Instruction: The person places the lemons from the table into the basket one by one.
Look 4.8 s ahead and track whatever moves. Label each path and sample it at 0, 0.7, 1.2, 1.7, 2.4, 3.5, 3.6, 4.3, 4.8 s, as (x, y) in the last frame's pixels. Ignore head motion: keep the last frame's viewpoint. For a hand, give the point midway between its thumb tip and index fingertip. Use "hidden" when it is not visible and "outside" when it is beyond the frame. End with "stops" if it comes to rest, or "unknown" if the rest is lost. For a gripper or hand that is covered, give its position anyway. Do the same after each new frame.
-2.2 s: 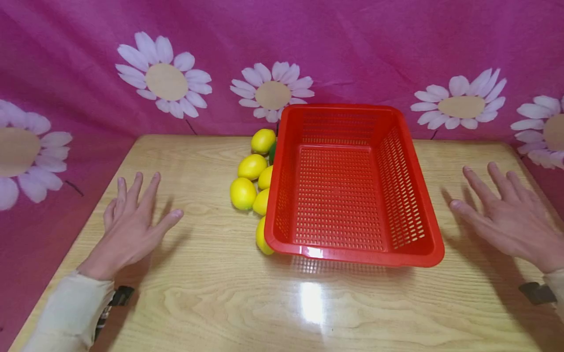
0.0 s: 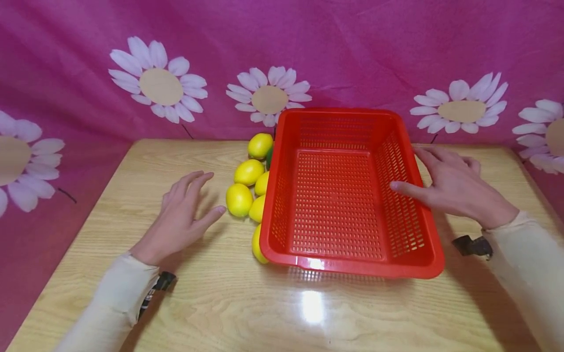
left hand: (225, 192) (237, 191) (244, 193) (247, 196) (253, 198) stops

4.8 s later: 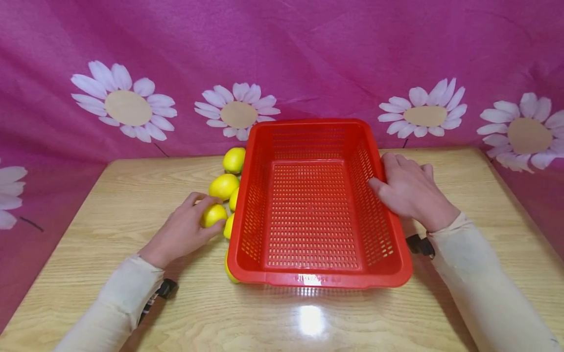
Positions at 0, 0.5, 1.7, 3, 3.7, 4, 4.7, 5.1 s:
yellow lemon: (213, 216) (209, 217) (197, 212) (213, 198) (233, 203) (240, 206) (255, 216) (262, 221)
left hand: (229, 211) (225, 211) (214, 207) (231, 194) (250, 201) (257, 204) (273, 216) (281, 222)

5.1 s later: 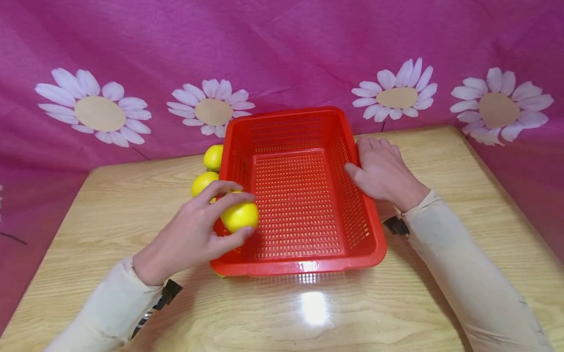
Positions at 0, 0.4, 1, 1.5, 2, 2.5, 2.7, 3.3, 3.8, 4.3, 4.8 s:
yellow lemon: (240, 215) (249, 218) (261, 221) (274, 220) (287, 224) (290, 225) (289, 225) (290, 233) (289, 237) (295, 237) (289, 240)
left hand: (258, 215) (266, 219) (278, 222) (290, 221) (302, 225) (305, 224) (304, 225) (305, 233) stops

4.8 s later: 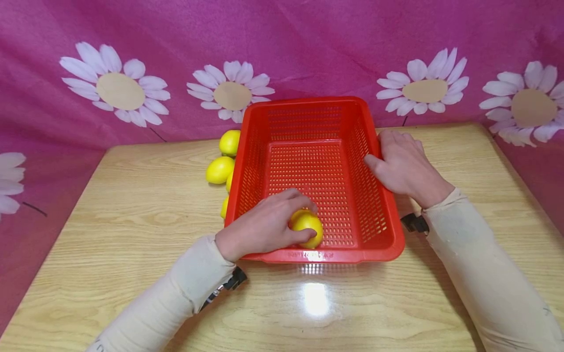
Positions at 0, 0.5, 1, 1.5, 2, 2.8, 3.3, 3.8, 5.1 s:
left hand: (317, 224) (316, 222) (316, 220) (313, 215) (305, 211) (284, 201) (275, 197) (254, 194) (231, 182)

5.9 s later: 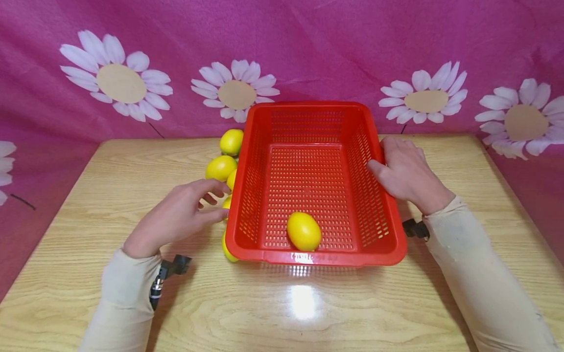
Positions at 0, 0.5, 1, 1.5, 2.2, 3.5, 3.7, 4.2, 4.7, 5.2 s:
yellow lemon: (230, 246) (230, 246) (230, 246) (232, 248) (233, 250) (219, 237) stops
left hand: (236, 203) (240, 219) (248, 227) (250, 239) (252, 248) (236, 240) (236, 239) (241, 244) stops

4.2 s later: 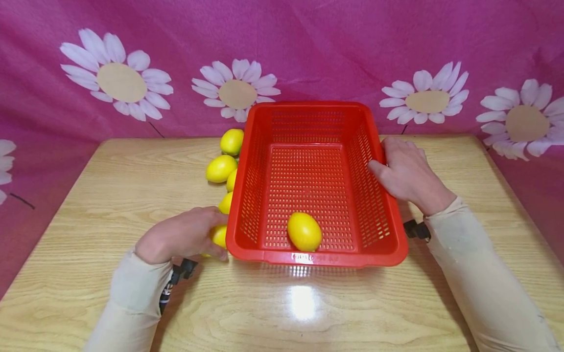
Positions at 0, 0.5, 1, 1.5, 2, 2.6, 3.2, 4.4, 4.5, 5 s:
yellow lemon: (219, 239) (220, 240) (220, 238) (218, 235) (216, 228) (212, 221) (209, 207) (205, 187) (204, 185) (212, 180)
left hand: (241, 244) (242, 245) (240, 244) (239, 241) (239, 231) (232, 226) (233, 209) (231, 188) (229, 184) (236, 177)

